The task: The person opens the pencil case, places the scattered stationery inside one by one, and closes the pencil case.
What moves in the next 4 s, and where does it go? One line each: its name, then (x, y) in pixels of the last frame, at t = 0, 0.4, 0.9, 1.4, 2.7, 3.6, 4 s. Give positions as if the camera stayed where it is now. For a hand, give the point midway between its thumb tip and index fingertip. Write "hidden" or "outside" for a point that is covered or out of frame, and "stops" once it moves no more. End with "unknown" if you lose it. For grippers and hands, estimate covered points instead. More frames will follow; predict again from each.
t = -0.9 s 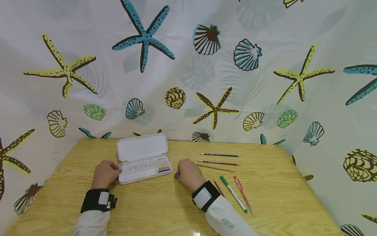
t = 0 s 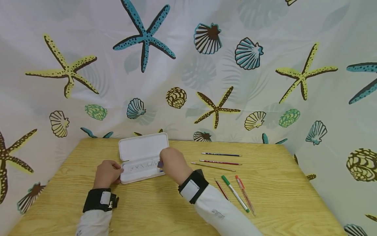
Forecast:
purple eraser: (161, 164) (145, 163) (143, 167) (144, 171) (145, 173) (146, 174) (150, 173)
right hand: (165, 163) (150, 161) (148, 163) (149, 165) stops

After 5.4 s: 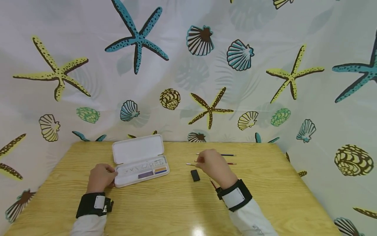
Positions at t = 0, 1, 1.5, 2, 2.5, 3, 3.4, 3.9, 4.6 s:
black eraser: (195, 175) (195, 175) (194, 178) (192, 175) (190, 172) (181, 168) (169, 167) (150, 167) (131, 175)
right hand: (197, 163) (196, 168) (193, 169) (195, 169) (194, 169) (186, 165) (175, 164) (155, 164) (136, 171)

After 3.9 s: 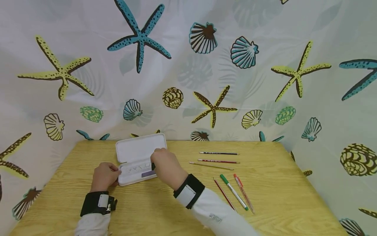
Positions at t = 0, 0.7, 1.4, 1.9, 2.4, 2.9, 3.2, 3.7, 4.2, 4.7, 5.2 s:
black eraser: (153, 166) (135, 173) (133, 176) stops
right hand: (158, 163) (139, 169) (137, 170) (136, 170) (136, 171) (137, 173) (137, 173) (134, 174) (136, 173) (159, 165) (193, 168)

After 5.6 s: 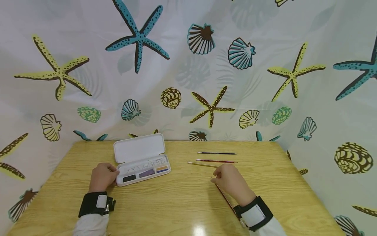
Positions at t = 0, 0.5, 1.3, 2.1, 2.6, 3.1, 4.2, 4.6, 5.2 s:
red pencil: (226, 200) (226, 200) (227, 201) (228, 200) (227, 194) (220, 180) (184, 156) (167, 153) (150, 154)
right hand: (212, 176) (221, 185) (221, 192) (225, 192) (223, 187) (218, 176) (183, 153) (167, 151) (151, 153)

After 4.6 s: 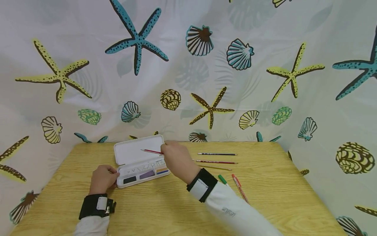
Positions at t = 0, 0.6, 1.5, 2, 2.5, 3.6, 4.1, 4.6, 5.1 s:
red pencil: (167, 154) (149, 155) (142, 163) stops
right hand: (166, 152) (151, 154) (146, 162) (142, 163) (142, 163) (141, 162) (142, 162) (158, 168) (180, 167)

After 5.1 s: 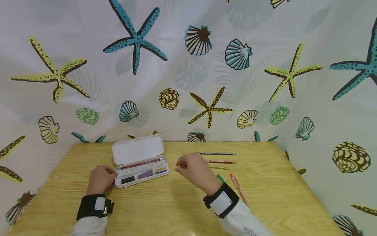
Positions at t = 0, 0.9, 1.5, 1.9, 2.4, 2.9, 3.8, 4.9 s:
white pen with green cap: (221, 179) (221, 179) (221, 179) (229, 192) (229, 191) (228, 189) (222, 175) (201, 153)
right hand: (178, 166) (226, 166) (225, 175) (223, 179) (225, 181) (226, 181) (220, 172) (200, 154)

